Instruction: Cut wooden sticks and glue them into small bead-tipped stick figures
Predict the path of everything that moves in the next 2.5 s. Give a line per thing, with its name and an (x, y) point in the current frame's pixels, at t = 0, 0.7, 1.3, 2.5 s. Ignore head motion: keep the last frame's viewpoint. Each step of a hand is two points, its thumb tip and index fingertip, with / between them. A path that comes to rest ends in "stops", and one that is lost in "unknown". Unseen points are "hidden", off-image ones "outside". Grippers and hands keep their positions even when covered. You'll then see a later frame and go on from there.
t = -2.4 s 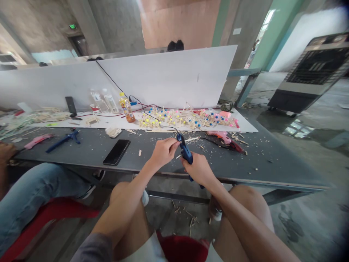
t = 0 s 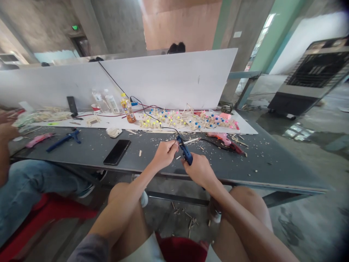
left hand: (179, 142)/(175, 153) (180, 145)/(178, 149) (181, 143)/(177, 153) (177, 137)/(178, 140)

